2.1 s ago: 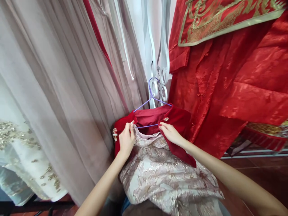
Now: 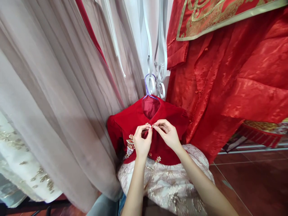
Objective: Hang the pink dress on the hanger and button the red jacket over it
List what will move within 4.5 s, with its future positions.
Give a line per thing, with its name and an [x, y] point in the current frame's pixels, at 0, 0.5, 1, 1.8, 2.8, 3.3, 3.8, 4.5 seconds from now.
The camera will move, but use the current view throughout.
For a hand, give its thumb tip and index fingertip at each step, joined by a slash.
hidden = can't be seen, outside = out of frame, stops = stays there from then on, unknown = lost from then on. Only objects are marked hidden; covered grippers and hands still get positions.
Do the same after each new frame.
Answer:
left hand: [151, 129]/[150, 127] [152, 130]/[151, 127] [152, 131]/[152, 127] [146, 129]/[146, 126] [139, 132]/[149, 134] [138, 144]/[148, 145] [136, 143]/[131, 144] [130, 141]/[130, 140]
right hand: [155, 127]/[156, 126] [156, 127]/[155, 127] [156, 127]/[155, 126] [156, 131]/[158, 126] [153, 148]/[157, 143] [149, 153]/[149, 148] [149, 152]/[149, 149] [135, 142]/[131, 139]

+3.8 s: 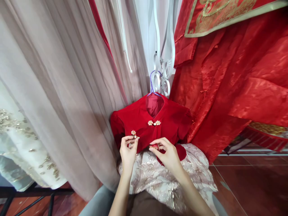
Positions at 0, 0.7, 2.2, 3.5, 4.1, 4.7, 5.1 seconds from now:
left hand: [138, 138]/[133, 139] [132, 136]/[132, 135] [142, 147]/[138, 144] [133, 148]/[128, 139] [138, 149]/[124, 140] [132, 147]/[128, 145] [133, 146]/[132, 146]
right hand: [151, 147]/[151, 145] [137, 137]/[134, 134] [148, 145]/[147, 143] [159, 142]/[160, 140] [155, 144]/[156, 143] [154, 146]/[154, 145] [152, 152]/[151, 151]

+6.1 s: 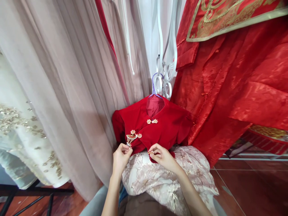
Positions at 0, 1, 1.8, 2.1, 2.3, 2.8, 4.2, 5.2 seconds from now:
left hand: [131, 149]/[129, 149] [142, 152]/[142, 149] [144, 151]/[143, 148] [144, 153]/[144, 150] [144, 153]/[145, 150] [144, 153]/[142, 151] [144, 153]/[144, 153] [139, 137]/[138, 137]
right hand: [150, 155]/[150, 153] [144, 151]/[144, 149] [146, 152]/[145, 143] [146, 152]/[144, 143] [146, 152]/[145, 144] [147, 155]/[144, 146] [146, 153]/[149, 149] [147, 155]/[149, 153]

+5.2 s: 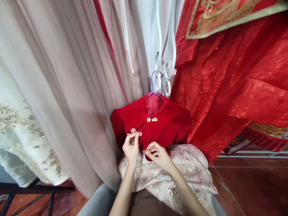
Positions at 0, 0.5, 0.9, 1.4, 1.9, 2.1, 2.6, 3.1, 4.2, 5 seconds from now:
red velvet jacket: [152, 125] [152, 126] [153, 125] [153, 126] [152, 126] [154, 123] [151, 109] [150, 122] [125, 148] [125, 148]
pink brocade dress: [165, 176] [165, 176] [165, 176] [165, 176] [165, 176] [165, 176] [165, 176] [160, 158] [163, 159] [163, 160]
left hand: [138, 135]/[138, 135] [145, 130]/[144, 128] [156, 123]/[155, 123] [154, 121]/[156, 123] [149, 118]/[148, 115] [133, 118]/[132, 107] [116, 112]/[120, 103] [126, 124]/[126, 125] [128, 107]/[129, 107] [124, 108]/[125, 109]
right hand: [146, 153]/[148, 151] [147, 157]/[148, 155] [147, 156]/[148, 155] [148, 155]/[149, 154] [155, 131]/[152, 130] [146, 122]/[157, 113] [172, 105]/[180, 97] [176, 111]/[174, 115] [183, 112]/[181, 111] [193, 106]/[192, 107]

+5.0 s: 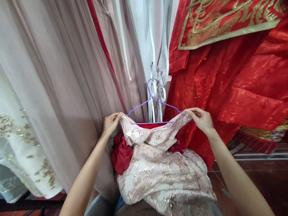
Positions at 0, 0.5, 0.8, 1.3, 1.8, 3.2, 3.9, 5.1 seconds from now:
left hand: [122, 115]/[122, 115] [128, 139]/[128, 142] [136, 116]/[135, 118] [135, 114]/[134, 116] [135, 113]/[133, 115] [113, 118]/[113, 119] [112, 123]/[113, 125] [114, 115]/[119, 117]
right hand: [188, 111]/[187, 112] [201, 129]/[200, 128] [197, 125]/[196, 125] [202, 125]/[202, 125] [222, 125]/[225, 126] [177, 112]/[175, 112] [176, 112]/[175, 112] [186, 110]/[183, 111]

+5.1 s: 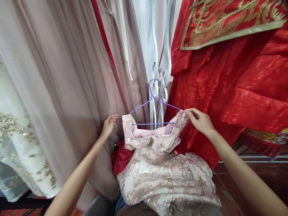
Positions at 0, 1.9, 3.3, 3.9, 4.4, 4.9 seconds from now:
red velvet jacket: [122, 157] [121, 146] [158, 121] [153, 126] [154, 132] [153, 131]
left hand: [116, 115]/[120, 117] [124, 122]/[130, 120] [127, 117]/[125, 118] [147, 122]/[145, 122] [149, 126]/[146, 127] [145, 130]/[147, 124]
right hand: [188, 111]/[185, 112] [169, 129]/[168, 128] [196, 120]/[191, 119] [160, 127]/[155, 126] [153, 142]/[151, 140] [157, 134]/[161, 129]

